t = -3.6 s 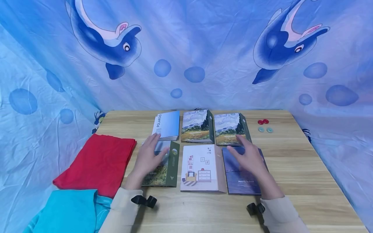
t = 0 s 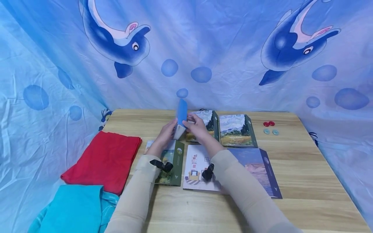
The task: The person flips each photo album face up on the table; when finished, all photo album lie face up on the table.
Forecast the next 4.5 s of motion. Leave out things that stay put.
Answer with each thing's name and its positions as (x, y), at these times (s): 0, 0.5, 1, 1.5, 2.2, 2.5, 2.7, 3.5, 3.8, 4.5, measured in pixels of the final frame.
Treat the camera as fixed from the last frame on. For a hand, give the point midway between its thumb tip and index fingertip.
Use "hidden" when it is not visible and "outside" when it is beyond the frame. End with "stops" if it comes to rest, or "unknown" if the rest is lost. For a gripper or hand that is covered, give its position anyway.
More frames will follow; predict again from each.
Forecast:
light blue Polaroid album: (181, 119) (179, 119) (171, 121) (169, 125) stops
left hand: (173, 119) (170, 121) (155, 119) (153, 124) (155, 126) (156, 123) (159, 121) (183, 124) (189, 126) (198, 127)
right hand: (180, 118) (179, 119) (175, 128) (175, 129) (173, 130) (178, 127) (181, 124) (214, 118) (218, 124) (214, 123)

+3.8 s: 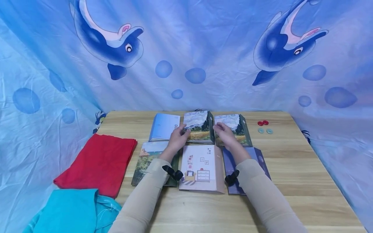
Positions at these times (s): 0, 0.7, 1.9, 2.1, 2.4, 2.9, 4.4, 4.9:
left hand: (184, 127) (193, 128) (194, 119) (189, 119) (181, 119) (184, 125) (218, 128) (222, 129)
right hand: (213, 124) (209, 123) (203, 119) (201, 120) (202, 127) (202, 129) (239, 122) (245, 124)

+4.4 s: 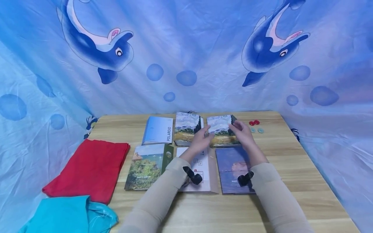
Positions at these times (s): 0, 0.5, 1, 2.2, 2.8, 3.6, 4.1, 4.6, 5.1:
wheat field painting album: (223, 130) (224, 130) (224, 130) (229, 123) (220, 124) (226, 129) stops
left hand: (210, 129) (214, 130) (212, 131) (227, 122) (215, 117) (212, 126) (207, 126) (196, 128) (174, 138)
right hand: (230, 123) (236, 124) (236, 124) (231, 117) (227, 126) (231, 126) (233, 125) (230, 125) (217, 133)

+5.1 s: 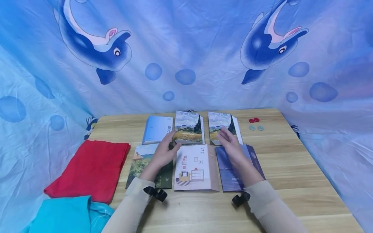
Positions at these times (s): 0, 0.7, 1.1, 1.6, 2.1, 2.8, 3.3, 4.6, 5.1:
green garden painting album: (150, 166) (150, 166) (150, 166) (152, 166) (153, 165) (162, 160) (164, 161) (149, 161) (152, 165)
left hand: (174, 137) (152, 149) (140, 154) (136, 156) (142, 157) (151, 154) (153, 155) (131, 157) (133, 159)
right hand: (217, 131) (195, 142) (177, 153) (162, 162) (159, 165) (168, 156) (163, 155) (160, 158) (160, 159)

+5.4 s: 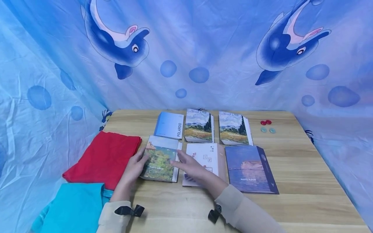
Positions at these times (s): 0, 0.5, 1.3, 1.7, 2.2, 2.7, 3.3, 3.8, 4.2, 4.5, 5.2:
pale pink illustrated album: (204, 166) (204, 166) (204, 166) (204, 166) (205, 164) (210, 160) (210, 159) (199, 159) (201, 164) (201, 165) (197, 165)
left hand: (143, 150) (143, 145) (172, 145) (187, 154) (196, 159) (200, 154) (202, 152) (193, 149) (187, 157) (184, 157) (188, 142)
right hand: (171, 156) (186, 147) (217, 144) (218, 152) (215, 150) (218, 149) (215, 147) (211, 151) (210, 155) (209, 155) (222, 145)

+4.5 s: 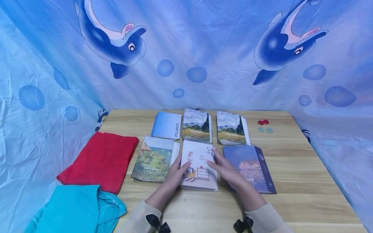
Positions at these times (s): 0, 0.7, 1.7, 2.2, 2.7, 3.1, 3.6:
purple seascape album: (248, 169) (248, 169) (248, 169) (248, 169) (245, 167) (248, 163) (244, 163)
left hand: (182, 157) (186, 143) (226, 153) (233, 162) (233, 163) (235, 160) (234, 157)
right hand: (207, 156) (220, 145) (260, 149) (260, 161) (255, 159) (254, 155) (246, 153)

